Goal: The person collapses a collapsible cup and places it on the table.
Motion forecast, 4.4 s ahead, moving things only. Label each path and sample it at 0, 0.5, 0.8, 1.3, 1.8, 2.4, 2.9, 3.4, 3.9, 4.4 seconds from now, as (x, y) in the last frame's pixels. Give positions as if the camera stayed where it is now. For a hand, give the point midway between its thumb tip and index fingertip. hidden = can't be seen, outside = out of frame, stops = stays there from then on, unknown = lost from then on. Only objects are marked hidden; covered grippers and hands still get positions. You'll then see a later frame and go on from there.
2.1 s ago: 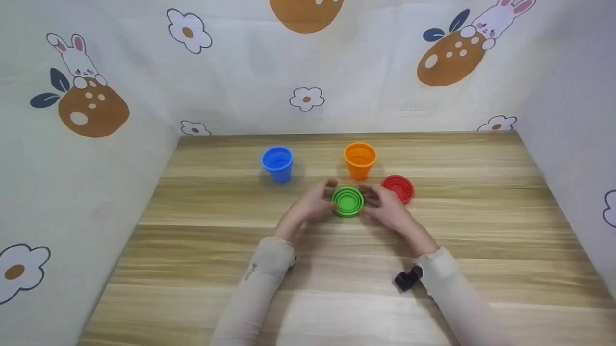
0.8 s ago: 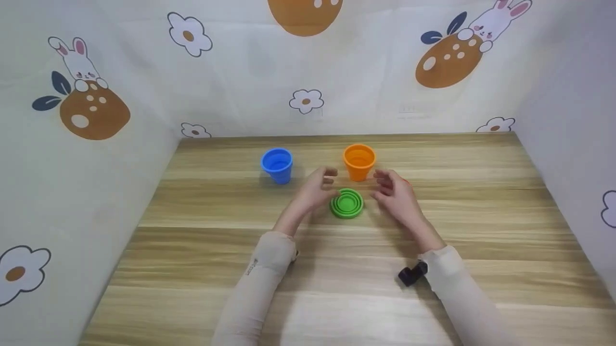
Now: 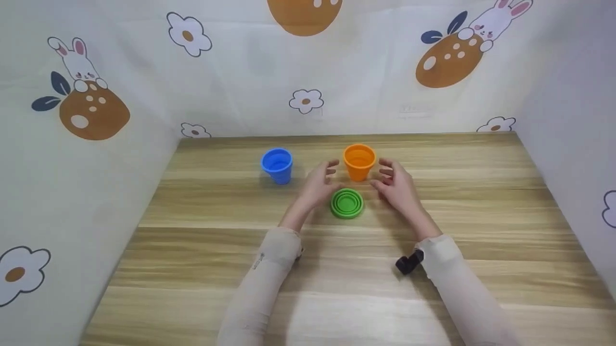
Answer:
orange collapsible cup: (359, 162) (359, 162) (360, 162) (356, 167) (357, 177) (355, 188) stops
left hand: (337, 175) (343, 170) (345, 169) (345, 166) (344, 174) (342, 180) (345, 184) (345, 187) (346, 186) (345, 182)
right hand: (371, 173) (366, 166) (366, 163) (364, 163) (361, 169) (358, 181) stops

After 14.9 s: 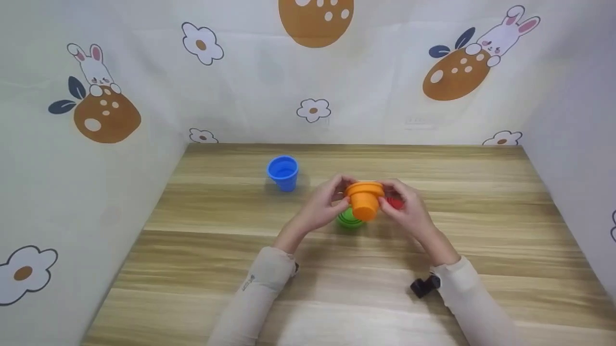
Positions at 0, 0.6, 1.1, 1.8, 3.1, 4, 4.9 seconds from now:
left hand: (351, 194) (351, 197) (347, 193) (360, 202) stops
right hand: (374, 196) (365, 202) (365, 201) (362, 200) stops

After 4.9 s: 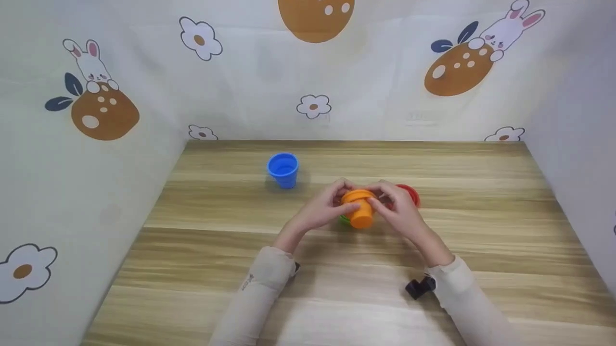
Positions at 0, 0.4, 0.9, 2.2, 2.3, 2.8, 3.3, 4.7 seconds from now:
orange collapsible cup: (360, 207) (358, 206) (358, 205) (360, 200) (359, 200) (356, 198) (358, 196) (361, 194)
left hand: (357, 201) (352, 202) (352, 204) (351, 196) (349, 197) (345, 193) (347, 191) (358, 193)

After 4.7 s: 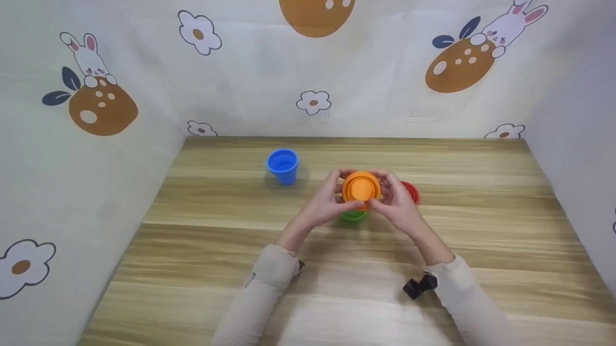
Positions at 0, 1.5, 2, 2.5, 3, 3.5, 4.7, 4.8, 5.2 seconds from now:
left hand: (357, 189) (346, 185) (344, 184) (343, 185) (344, 187) (348, 190) (345, 184) stops

